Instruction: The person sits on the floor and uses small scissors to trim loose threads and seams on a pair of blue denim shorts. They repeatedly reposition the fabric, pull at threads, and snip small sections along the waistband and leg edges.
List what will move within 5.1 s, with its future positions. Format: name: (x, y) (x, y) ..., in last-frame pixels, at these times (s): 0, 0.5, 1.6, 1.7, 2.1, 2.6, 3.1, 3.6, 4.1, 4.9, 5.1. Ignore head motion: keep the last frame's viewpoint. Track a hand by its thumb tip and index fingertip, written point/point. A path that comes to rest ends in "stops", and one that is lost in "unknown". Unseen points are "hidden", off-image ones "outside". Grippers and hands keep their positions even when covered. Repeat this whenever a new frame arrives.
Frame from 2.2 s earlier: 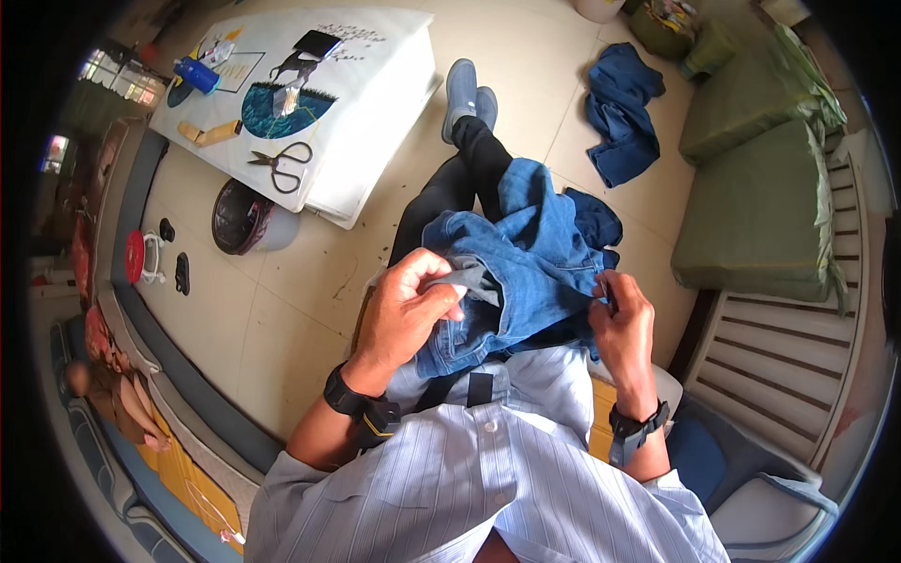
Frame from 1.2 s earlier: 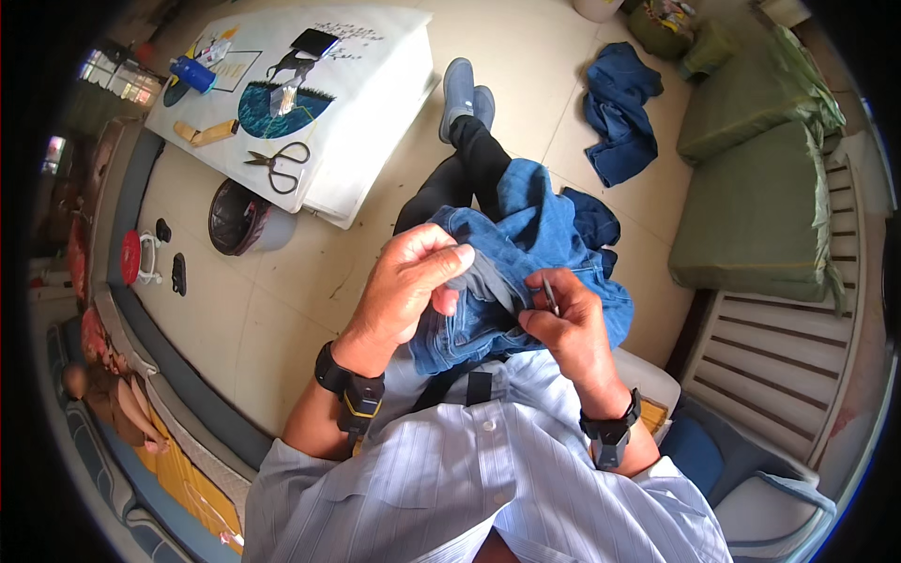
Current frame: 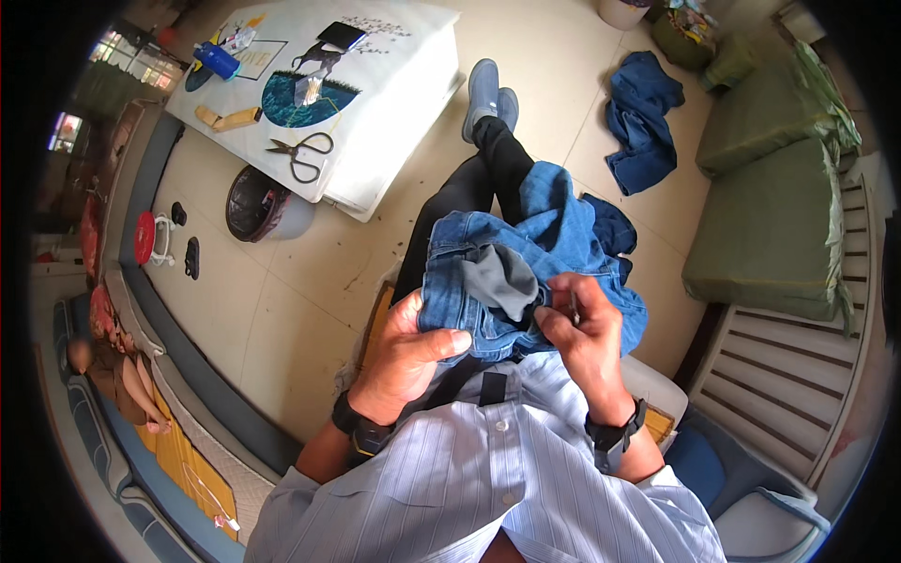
small metal thread snips: (574, 305) (520, 312) (525, 324) (519, 328) (509, 328) (503, 328) (502, 330) stops
left hand: (461, 336)/(467, 283) (460, 339)/(457, 280) (463, 327)/(458, 265) (463, 327)/(458, 268) (458, 323)/(456, 273) (461, 324)/(459, 278) stops
right hand: (540, 318)/(549, 294) (498, 317)/(488, 297) (510, 352)/(505, 314) (510, 354)/(504, 319) (510, 348)/(508, 312) (506, 346)/(504, 310) (506, 347)/(504, 315) (502, 348)/(503, 313) (502, 346)/(503, 318) (499, 350)/(500, 321) (497, 352)/(498, 323)

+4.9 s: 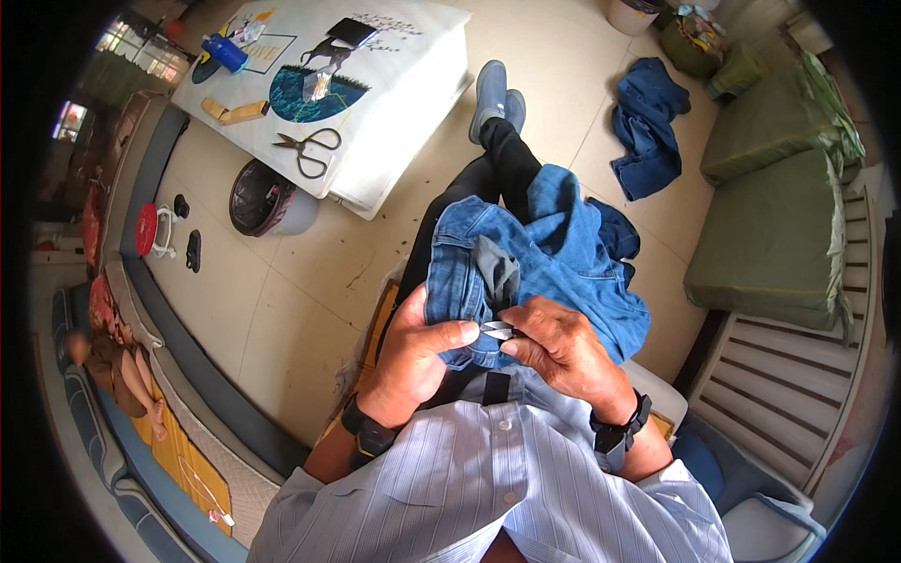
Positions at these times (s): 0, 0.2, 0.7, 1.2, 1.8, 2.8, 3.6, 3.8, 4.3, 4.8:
small metal thread snips: (503, 331) (503, 332) (504, 337) (534, 307) (527, 304) (548, 301) (562, 297) stops
left hand: (471, 327)/(468, 281) (470, 328)/(467, 280) (470, 331)/(468, 284) (476, 334)/(472, 289) (484, 348)/(485, 331) (491, 357)/(494, 338) (513, 343)/(512, 332) (503, 337)/(503, 324) (493, 329)/(497, 285) (502, 335)/(516, 302)
right hand: (505, 350)/(507, 322) (503, 352)/(505, 324) (505, 355)/(503, 328) (520, 331)/(522, 319) (506, 329)/(507, 321) (512, 329)/(520, 315) (528, 332)/(537, 305) (523, 328)/(540, 298) (528, 328)/(539, 291) (525, 328)/(535, 288)

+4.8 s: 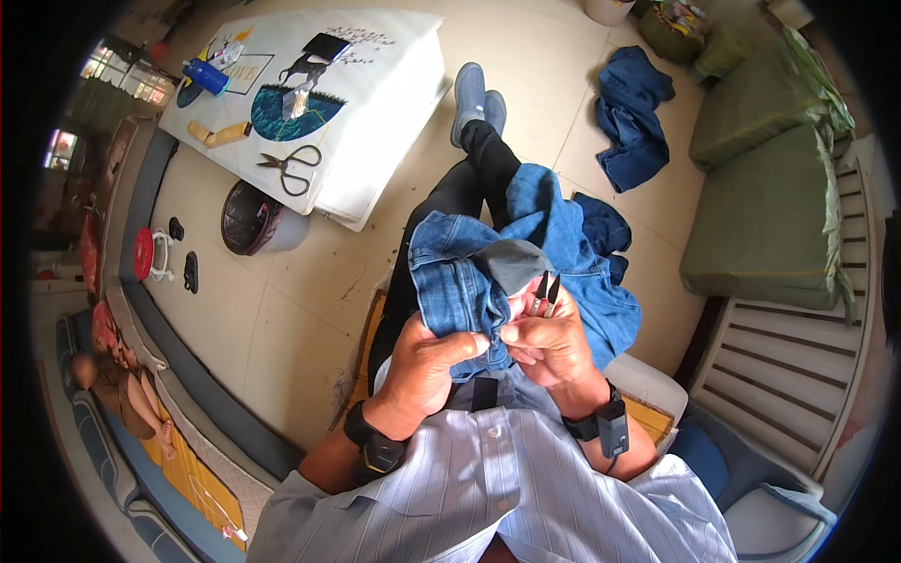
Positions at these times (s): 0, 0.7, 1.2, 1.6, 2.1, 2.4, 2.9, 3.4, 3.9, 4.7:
blue denim jeans with gray pocket lining: (518, 263) (524, 262) (526, 260) (528, 261) (532, 260) stops
small metal thread snips: (545, 296) (551, 289) (552, 293) (551, 336) (552, 342) (542, 341) (539, 339) (538, 336) stops
left hand: (482, 341)/(494, 307) (489, 344)/(495, 296) (486, 335)/(491, 286) (498, 326)/(493, 282) (504, 320)/(498, 276) (508, 321)/(503, 281) (512, 324)/(505, 283) stops
right hand: (505, 332)/(513, 291) (512, 327)/(521, 290) (516, 316)/(521, 295) (544, 357)/(529, 328) (552, 366)/(543, 338) (540, 366)/(536, 346) (537, 362)/(537, 344) (537, 362)/(536, 347) (538, 360)/(539, 346) (532, 356)/(536, 340)

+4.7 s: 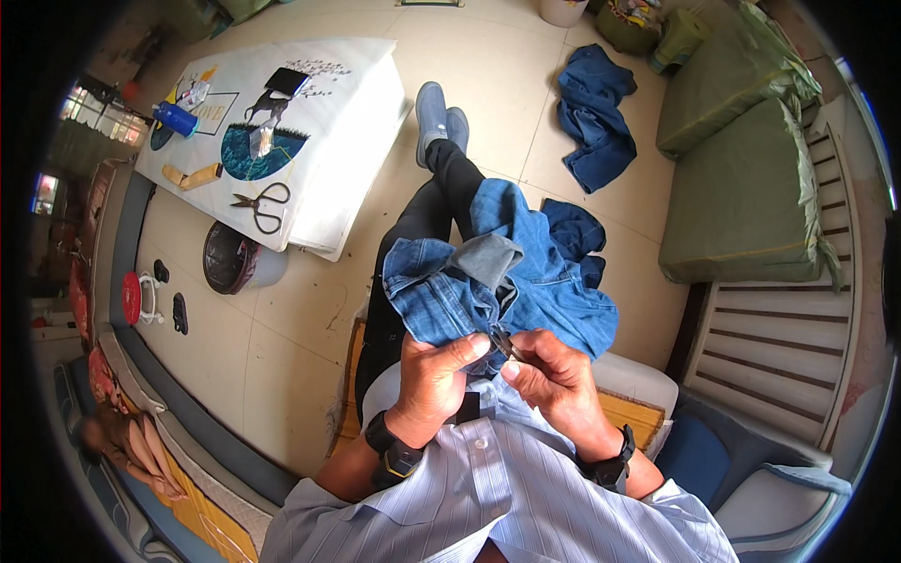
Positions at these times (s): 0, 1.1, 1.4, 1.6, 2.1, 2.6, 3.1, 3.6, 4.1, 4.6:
right hand: (503, 370)/(506, 354) (497, 364)/(506, 349) (496, 361)/(506, 349) (498, 360)/(505, 351) (501, 362)/(504, 351) (499, 360)/(504, 350) (522, 350)/(516, 339) (507, 359)/(516, 341) stops

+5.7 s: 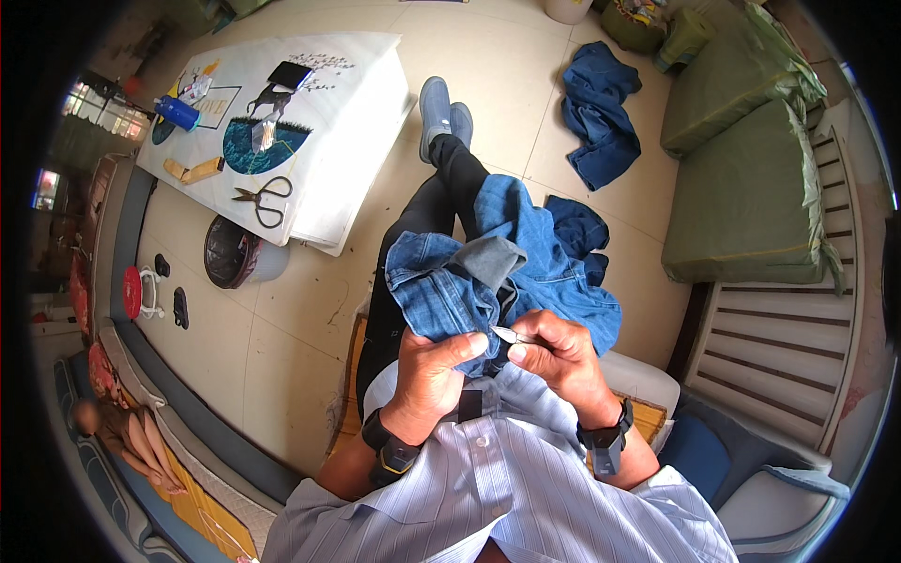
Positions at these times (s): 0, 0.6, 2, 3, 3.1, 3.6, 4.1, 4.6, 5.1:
small metal thread snips: (517, 338) (520, 337) (515, 329) (518, 325) (518, 325) (516, 324) (519, 326) (559, 312) (537, 306)
left hand: (481, 338)/(468, 311) (478, 337)/(470, 300) (497, 319)/(487, 302) (500, 319)/(492, 304) (500, 319)/(491, 304) (496, 322)/(491, 305) (495, 325)/(485, 300) (488, 328)/(482, 296) (495, 335)/(487, 312)
right hand: (509, 355)/(511, 342) (509, 357)/(519, 341) (508, 349)/(523, 326) (510, 350)/(526, 328) (510, 350)/(525, 328) (510, 348)/(522, 330) (512, 347)/(523, 332) (534, 323)/(553, 303) (508, 323)/(520, 298)

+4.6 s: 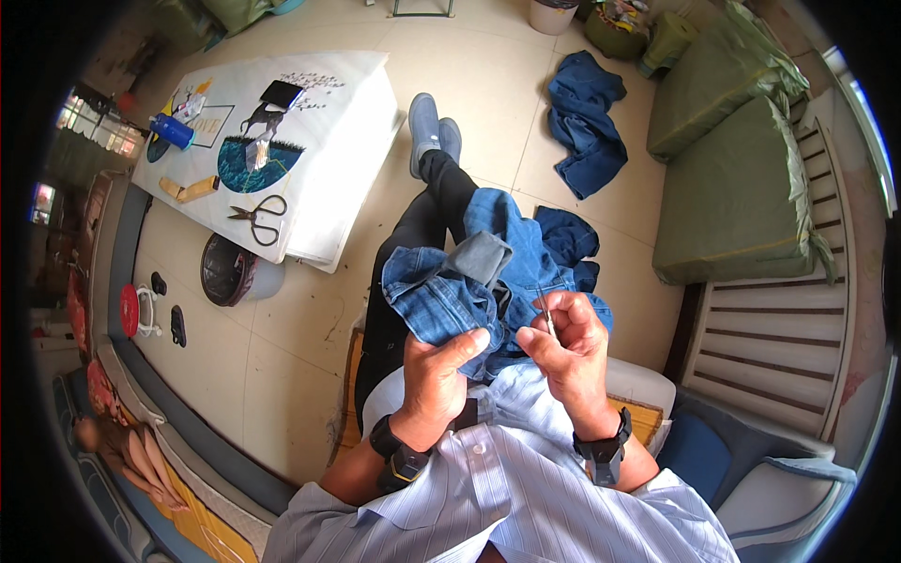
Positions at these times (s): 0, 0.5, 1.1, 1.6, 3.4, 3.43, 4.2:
blue denim jeans with gray pocket lining: (496, 283) (490, 281) (486, 283) (478, 289) (486, 279) (484, 279) (468, 303)
small metal thread snips: (548, 318) (526, 313) (531, 320) (526, 311) (477, 323) (475, 323) (485, 330)
left hand: (480, 336)/(473, 306) (486, 343)/(477, 321) (460, 344)/(460, 320) (473, 392)/(476, 348) (445, 363)/(448, 329) (442, 364)/(446, 326) (441, 373)/(448, 347)
right hand: (524, 329)/(542, 310) (499, 331)/(509, 306) (499, 341)/(504, 314) (500, 318)/(514, 290) (485, 339)/(467, 309) (487, 339)/(468, 311) (477, 380)/(469, 346)

